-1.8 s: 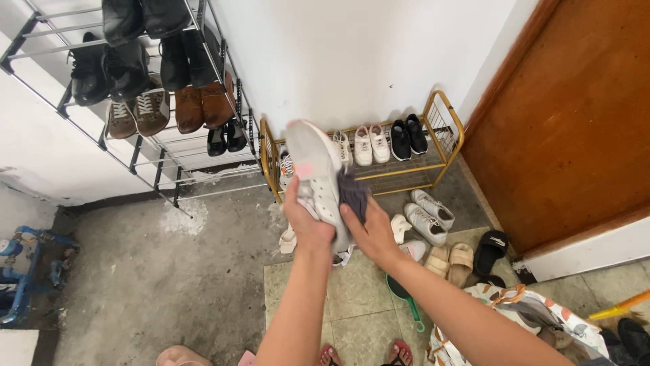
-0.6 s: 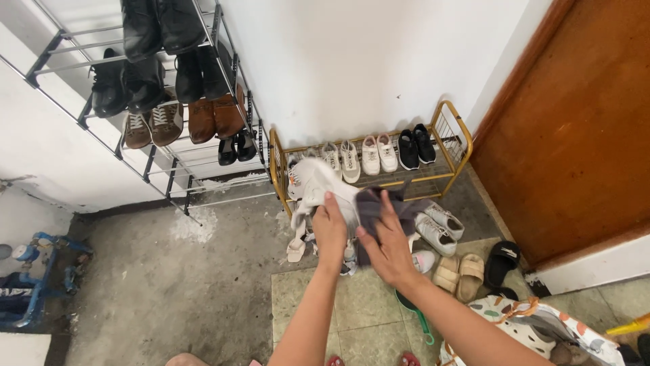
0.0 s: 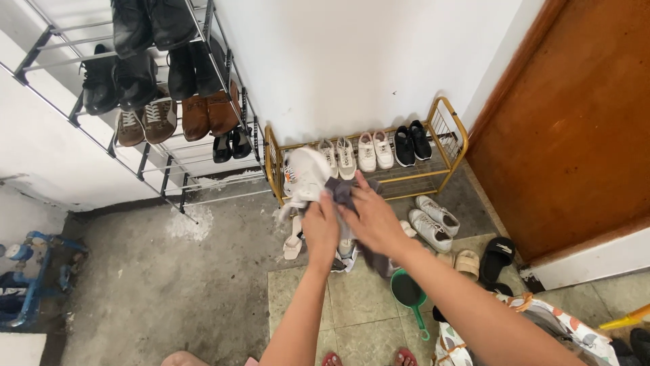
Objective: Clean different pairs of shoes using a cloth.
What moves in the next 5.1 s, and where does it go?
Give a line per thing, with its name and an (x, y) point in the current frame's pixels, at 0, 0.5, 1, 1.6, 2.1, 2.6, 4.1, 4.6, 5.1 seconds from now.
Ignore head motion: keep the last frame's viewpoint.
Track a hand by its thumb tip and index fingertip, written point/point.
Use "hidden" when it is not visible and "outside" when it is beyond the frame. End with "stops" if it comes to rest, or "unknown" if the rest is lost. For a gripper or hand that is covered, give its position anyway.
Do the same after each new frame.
light grey sneaker with pink strap: (313, 181) (332, 211) (354, 234) (328, 214) (330, 207) (334, 211) (356, 212) (353, 218) (352, 228)
dark grey cloth: (353, 208) (361, 217) (363, 214) (352, 231) (377, 206) (373, 208) (388, 227) (373, 253) (374, 238)
left hand: (328, 193)/(332, 212) (302, 195)/(319, 191) (348, 206)/(361, 209) (316, 199)/(328, 195) (310, 206)/(319, 192) (312, 218)/(323, 200) (363, 250)/(359, 252) (364, 237)/(368, 232) (322, 222)/(348, 211)
right hand: (342, 208)/(340, 195) (377, 189)/(370, 196) (357, 224)/(352, 202) (350, 223)/(343, 205) (367, 209)/(362, 202) (362, 220)/(356, 232) (359, 241)/(374, 218) (376, 237)/(383, 220) (367, 258)/(367, 235)

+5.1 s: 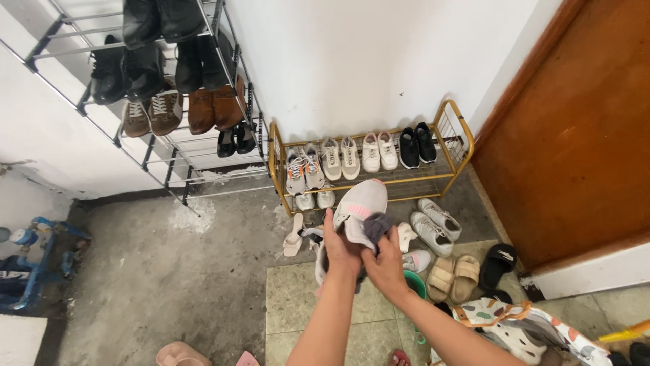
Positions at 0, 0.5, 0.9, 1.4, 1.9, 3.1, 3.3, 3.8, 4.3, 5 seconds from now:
light grey sneaker with pink strap: (353, 219) (336, 243) (329, 255) (312, 256) (300, 255) (304, 246) (301, 251) (322, 224) (329, 229) (319, 225)
dark grey cloth: (375, 230) (355, 263) (359, 240) (335, 225) (330, 230) (345, 211) (328, 218) (365, 210) (355, 194) (364, 239)
left hand: (325, 211)/(350, 203) (322, 243)/(330, 236) (319, 252)/(332, 241) (304, 249)/(314, 241) (303, 245)/(314, 236) (340, 240)/(333, 228) (342, 239)/(337, 229) (322, 222)/(334, 217) (298, 221)/(323, 213) (278, 215)/(317, 214)
right hand: (367, 249)/(368, 226) (345, 257)/(347, 247) (345, 226)/(348, 216) (327, 230)/(329, 216) (319, 222)/(323, 216) (338, 211)/(337, 217) (325, 235)/(323, 229) (365, 200)/(359, 198) (342, 207)/(347, 190) (349, 205)/(351, 194)

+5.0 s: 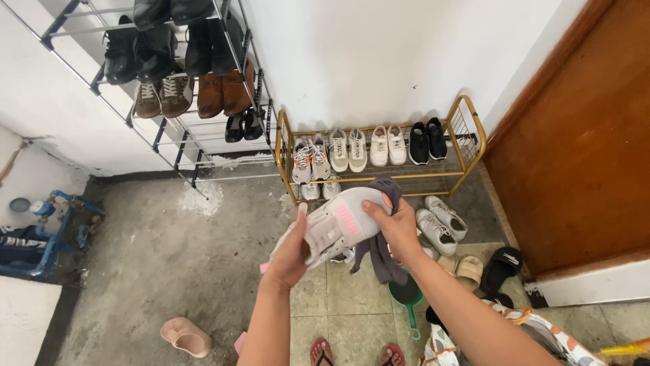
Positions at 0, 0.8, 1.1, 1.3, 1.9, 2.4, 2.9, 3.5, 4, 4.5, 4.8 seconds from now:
light grey sneaker with pink strap: (335, 224) (340, 217) (350, 215) (357, 214) (339, 188) (364, 228) (364, 228) (362, 256) (356, 262) (364, 250) (350, 224)
dark grey cloth: (380, 242) (371, 245) (385, 245) (390, 236) (365, 239) (412, 276) (408, 258) (383, 230) (367, 196) (382, 175) (375, 248)
left hand: (294, 211)/(333, 212) (320, 217)/(309, 228) (353, 266)/(337, 220) (358, 237)/(346, 217) (339, 207)/(326, 194) (350, 246)/(355, 223) (349, 226)/(345, 220) (339, 208)/(335, 234) (342, 202)/(343, 213) (371, 219)/(356, 229) (345, 180)/(349, 199)
right hand: (367, 205)/(370, 194) (372, 204)/(376, 194) (385, 187)/(389, 180) (389, 179)/(389, 186) (374, 233)/(386, 246) (407, 220)/(404, 219) (410, 227)/(407, 222) (390, 245)/(381, 236) (368, 215)/(367, 211) (384, 178)/(371, 177) (369, 197)/(373, 187)

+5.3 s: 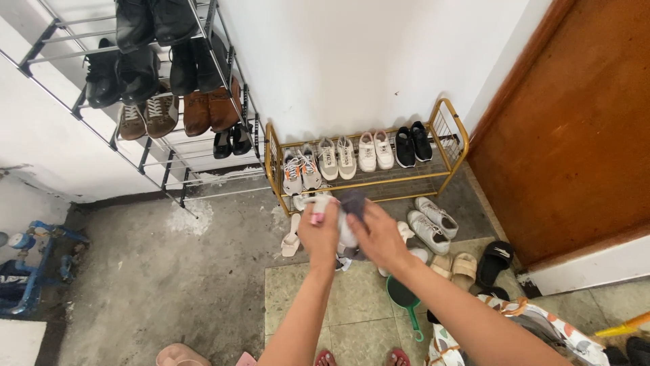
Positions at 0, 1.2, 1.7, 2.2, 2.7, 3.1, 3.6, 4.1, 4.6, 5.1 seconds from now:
light grey sneaker with pink strap: (337, 222) (363, 234) (377, 210) (385, 199) (380, 207) (375, 213) (338, 228) (352, 233) (361, 226) (374, 229)
dark grey cloth: (354, 210) (373, 211) (403, 181) (429, 194) (426, 192) (393, 247) (401, 232) (406, 194) (409, 225) (444, 249)
left hand: (335, 201)/(333, 205) (373, 230)/(366, 232) (414, 283)/(406, 271) (385, 230)/(374, 224) (343, 222)/(356, 224) (337, 227)/(348, 224) (333, 229)/(326, 223) (378, 241)/(372, 227) (377, 228)/(371, 216) (356, 218)/(358, 219)
right hand: (351, 218)/(351, 211) (376, 213)/(363, 223) (379, 188)/(380, 193) (395, 188)/(418, 171) (390, 197)/(401, 183) (386, 207)/(397, 188) (417, 195)/(407, 206) (394, 202)/(392, 195) (411, 196)/(409, 191) (419, 218)/(416, 199)

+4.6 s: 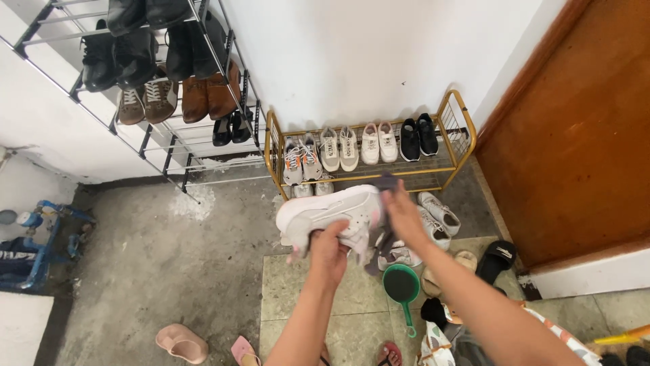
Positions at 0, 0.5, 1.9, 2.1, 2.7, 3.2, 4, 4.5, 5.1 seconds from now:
light grey sneaker with pink strap: (331, 217) (353, 219) (330, 179) (340, 187) (351, 191) (350, 181) stops
dark grey cloth: (383, 219) (414, 245) (334, 238) (347, 243) (349, 242) (355, 235) (357, 238) (348, 221) (358, 196)
left hand: (344, 220)/(342, 207) (329, 208)/(332, 210) (284, 167)/(279, 157) (294, 175)/(289, 168) (321, 199)/(318, 192) (325, 204)/(323, 197) (320, 213)/(320, 206) (349, 216)/(349, 200) (360, 196)/(358, 189)
right hand: (385, 189)/(387, 183) (390, 212)/(392, 192) (354, 212)/(350, 219) (363, 218)/(361, 228) (365, 212)/(361, 218) (362, 193)/(360, 195) (366, 201)/(369, 197) (352, 186)/(349, 181) (382, 175)/(388, 173)

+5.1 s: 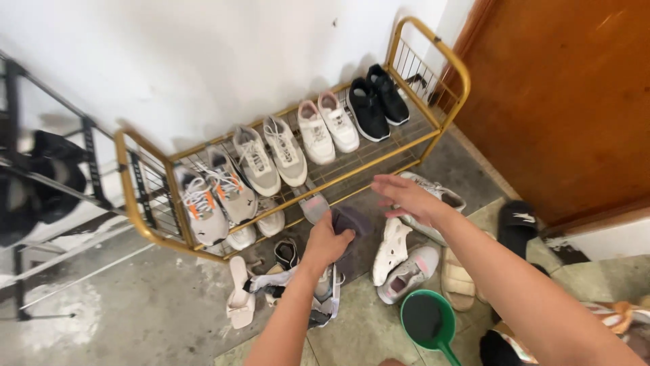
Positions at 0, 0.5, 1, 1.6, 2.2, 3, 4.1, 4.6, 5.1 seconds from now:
dark grey cloth: (347, 232) (386, 240) (429, 310) (407, 309) (403, 307) (411, 307) outside outside outside
light grey sneaker with pink strap: (408, 274) (408, 274) (408, 274) (408, 274) (401, 253) (372, 289) outside outside outside
left hand: (351, 232)/(341, 219) (391, 228)/(375, 219) (408, 279)/(379, 260) (378, 288)/(378, 279) (386, 279)/(387, 274) (357, 305)/(354, 300) outside outside outside
right hand: (376, 187)/(377, 177) (393, 282)/(391, 243) (437, 304)/(443, 294) (426, 304)/(423, 298) (414, 299)/(414, 291) (428, 287)/(426, 281) outside/(449, 336) outside outside

